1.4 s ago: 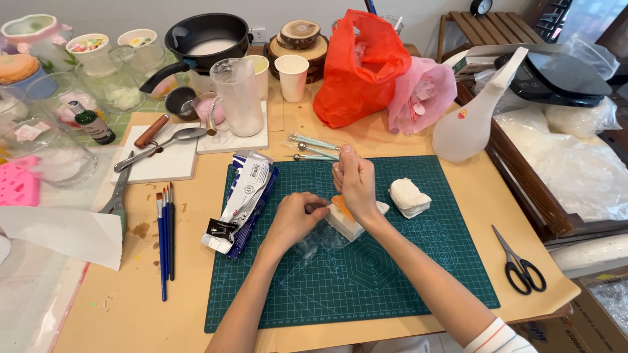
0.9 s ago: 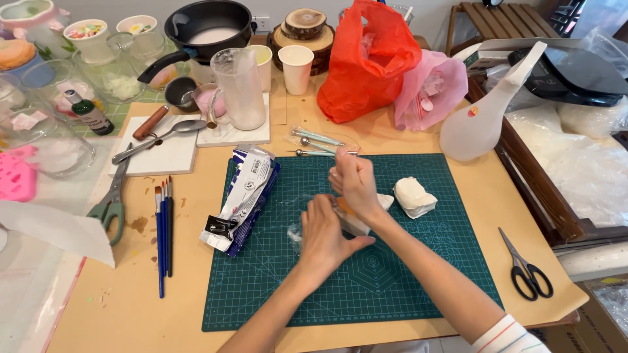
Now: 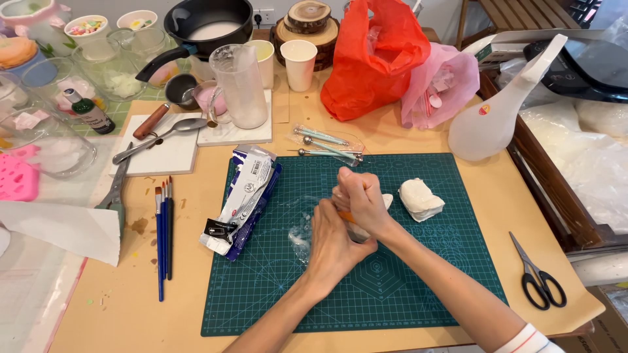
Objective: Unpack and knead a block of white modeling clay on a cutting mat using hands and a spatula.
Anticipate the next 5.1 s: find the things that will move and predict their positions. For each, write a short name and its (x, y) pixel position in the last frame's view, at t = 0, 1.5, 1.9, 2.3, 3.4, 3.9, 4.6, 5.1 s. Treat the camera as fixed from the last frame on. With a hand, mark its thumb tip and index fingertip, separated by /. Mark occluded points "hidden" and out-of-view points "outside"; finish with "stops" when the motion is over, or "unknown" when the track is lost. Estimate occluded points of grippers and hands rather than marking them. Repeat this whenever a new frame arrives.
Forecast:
orange plastic spatula: (346, 216) (362, 198) (354, 220) (365, 218) (356, 217) (367, 208) (394, 235) (392, 234)
large white clay block: (363, 220) (374, 199) (376, 242) (445, 304) (431, 301) (430, 316) (459, 340) (443, 305)
left hand: (372, 243)/(341, 211) (374, 242)/(343, 208) (377, 246)/(343, 211) (370, 267)/(377, 244) (380, 277)/(392, 257) (376, 280)/(391, 256) (364, 245)/(366, 226) (364, 245)/(365, 226)
right hand: (344, 172)/(356, 198) (341, 184)/(354, 209) (352, 184)/(363, 210) (363, 173)/(369, 198) (340, 164)/(341, 184) (344, 143)/(345, 165) (404, 184)/(409, 214) (404, 188)/(407, 218)

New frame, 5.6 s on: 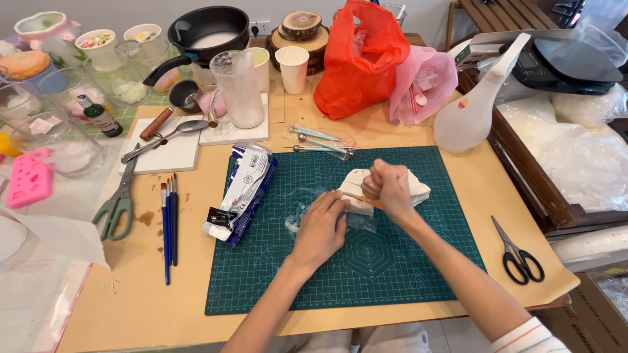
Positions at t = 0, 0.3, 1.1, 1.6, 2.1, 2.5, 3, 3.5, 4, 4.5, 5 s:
orange plastic spatula: (374, 201) (373, 197) (369, 197) (372, 211) (380, 206) (363, 208) (348, 197) (356, 205) (428, 251) (414, 266) (430, 270)
large white clay block: (359, 189) (358, 181) (361, 182) (386, 212) stops
small white clay slice: hidden hidden (357, 208) (350, 205) (346, 209) (351, 219) (355, 212) (360, 227) (338, 230) stops
blue and white foil clay packet: (242, 193) (242, 193) (242, 193) (242, 193) (242, 193) (242, 193) (242, 193) (242, 193) (242, 193) (247, 193) (313, 159)
left hand: (343, 219)/(347, 203) (341, 217)/(347, 201) (355, 221)/(350, 196) (362, 217)/(341, 194) (347, 205)/(338, 194) (349, 221)/(349, 210) (341, 222)/(348, 209) (353, 233)/(350, 213) (252, 177)/(242, 163) (242, 159)/(235, 139) (284, 156)/(276, 127)
right hand: (378, 163)/(386, 186) (372, 159)/(384, 181) (368, 158)/(370, 176) (396, 165)/(392, 184) (396, 200)/(384, 210) (375, 161)/(376, 187) (343, 161)/(351, 183) (359, 151)/(359, 168) (393, 237)/(392, 241) (363, 269)/(365, 257) (329, 218)/(328, 178)

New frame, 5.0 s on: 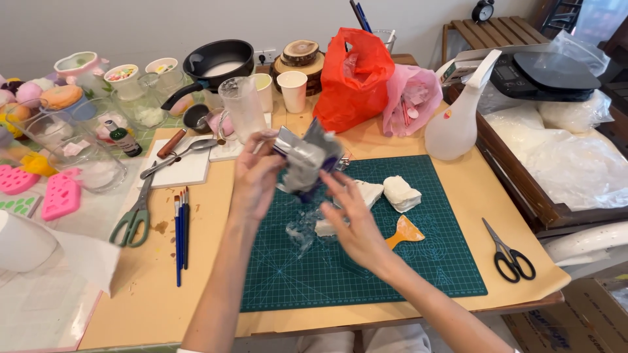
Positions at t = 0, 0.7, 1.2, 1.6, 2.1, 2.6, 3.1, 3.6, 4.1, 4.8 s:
large white clay block: (366, 194) (366, 194) (361, 195) (350, 167) (325, 130) (342, 158) (358, 164) (371, 177) hidden hidden
blue and white foil clay packet: (306, 162) (423, 185) (400, 219) (399, 199) (341, 181) (351, 185) (356, 190) (354, 181) (360, 168) (375, 168)
left hand: (279, 158)/(272, 134) (353, 178)/(366, 167) (366, 203)/(358, 185) (355, 168)/(343, 151) (325, 128)/(323, 116) (349, 163)/(330, 142) (364, 178)/(343, 151) (331, 144)/(319, 145) (337, 143)/(337, 146) (371, 136)/(365, 140)
right hand: (320, 210)/(319, 176) (435, 210)/(431, 185) (407, 250)/(406, 215) (395, 215)/(404, 193) (346, 190)/(347, 163) (352, 186)/(367, 169) (340, 221)/(366, 158) (352, 190)/(366, 163) (356, 185)/(374, 152) (392, 158)/(385, 152)

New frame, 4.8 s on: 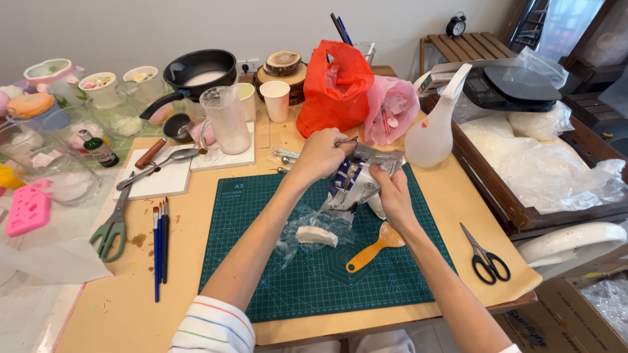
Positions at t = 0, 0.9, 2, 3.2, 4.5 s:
blue and white foil clay packet: (358, 176) (339, 185) (387, 175) (283, 150) (319, 163)
translucent white spray bottle: (433, 128) (433, 128) (433, 128) (433, 128) (445, 187)
left hand: (354, 145)/(348, 149) (332, 151)/(331, 159) (327, 163)/(327, 167) (302, 178)/(284, 158) (310, 194)/(290, 166)
right hand: (375, 167)/(368, 161) (342, 182)/(340, 178) (363, 205)/(360, 182) (464, 129)/(410, 121) (429, 166)/(422, 100)

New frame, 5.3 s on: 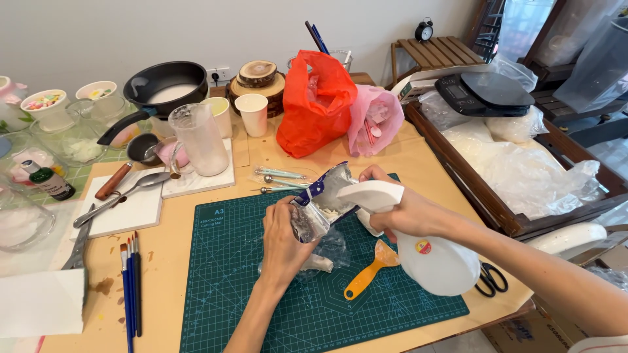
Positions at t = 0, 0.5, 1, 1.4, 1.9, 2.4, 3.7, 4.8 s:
blue and white foil clay packet: (320, 201) (322, 203) (323, 206) (322, 206) (320, 206) (319, 206) (315, 202) (254, 184)
translucent white spray bottle: (424, 245) (435, 251) (443, 257) (439, 258) (430, 255) (423, 251) (434, 253) (440, 149)
left hand: (318, 234)/(297, 203) (319, 236)/(298, 214) (317, 238)/(299, 212) (316, 237)/(296, 213) (314, 235)/(294, 211) (316, 236)/(296, 212) (309, 232)/(288, 206) (276, 206)/(240, 207)
right hand: (377, 226)/(359, 187) (377, 229)/(358, 190) (380, 234)/(365, 201) (376, 235)/(366, 202) (372, 232)/(357, 202) (364, 232)/(351, 203) (371, 231)/(364, 199) (440, 120)/(478, 86)

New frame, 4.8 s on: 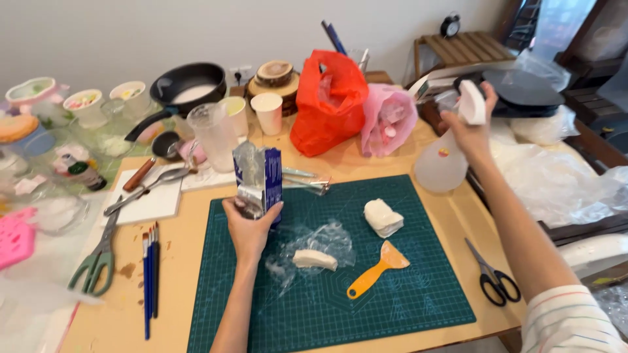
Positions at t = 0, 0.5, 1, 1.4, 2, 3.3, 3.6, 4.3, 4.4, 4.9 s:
blue and white foil clay packet: (258, 181) (290, 177) (320, 190) (308, 195) (301, 203) (315, 232) (310, 226) (296, 231) (300, 230) (316, 217)
left hand: (278, 204)/(244, 203) (310, 209)/(272, 193) (295, 213)/(295, 197) (297, 203)/(292, 181) (294, 204)/(294, 187) (297, 217)/(305, 203) (295, 209)/(296, 193) (294, 202)/(296, 193) (295, 203)/(296, 193) (296, 217)/(308, 205)
right hand: (448, 119)/(489, 84) (313, 246)/(325, 187) (329, 208)/(327, 189) (319, 211)/(318, 191) (315, 207)/(307, 201) (323, 209)/(316, 209) (317, 213)/(308, 202) (310, 212)/(299, 197) (309, 213)/(300, 202) (324, 201)/(316, 194)

